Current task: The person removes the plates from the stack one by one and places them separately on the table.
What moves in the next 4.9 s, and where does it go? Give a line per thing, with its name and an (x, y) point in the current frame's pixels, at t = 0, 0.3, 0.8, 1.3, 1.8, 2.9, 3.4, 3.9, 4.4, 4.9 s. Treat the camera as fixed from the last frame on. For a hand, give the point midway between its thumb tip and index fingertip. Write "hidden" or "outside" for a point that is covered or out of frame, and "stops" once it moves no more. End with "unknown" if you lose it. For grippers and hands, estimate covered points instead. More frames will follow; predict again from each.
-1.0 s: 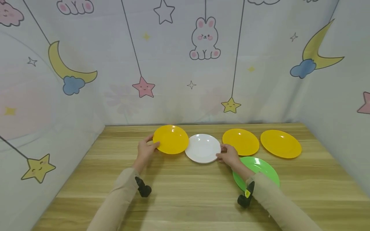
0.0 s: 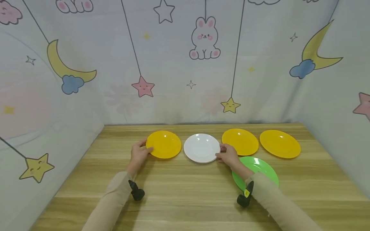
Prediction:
left hand: (148, 143) (149, 145) (148, 146) (147, 146) (150, 137) (183, 144) (185, 150) (186, 151) (185, 146) (184, 142)

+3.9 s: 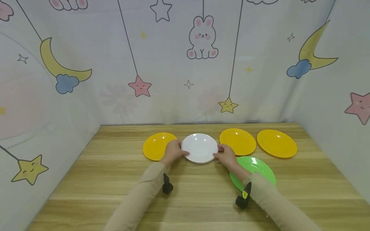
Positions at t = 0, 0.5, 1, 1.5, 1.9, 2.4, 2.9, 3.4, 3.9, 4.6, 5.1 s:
white plastic plate: (199, 148) (199, 147) (198, 146) (191, 143) (186, 141) (170, 139) (151, 138) (137, 141) (128, 144) (122, 147) (124, 147)
white plastic plate: hidden hidden hidden (206, 153) (204, 150) (200, 148) stops
left hand: (184, 151) (183, 146) (182, 142) (174, 139) (168, 139) (152, 138) (134, 138) (120, 143) (111, 147) (106, 153) (110, 155)

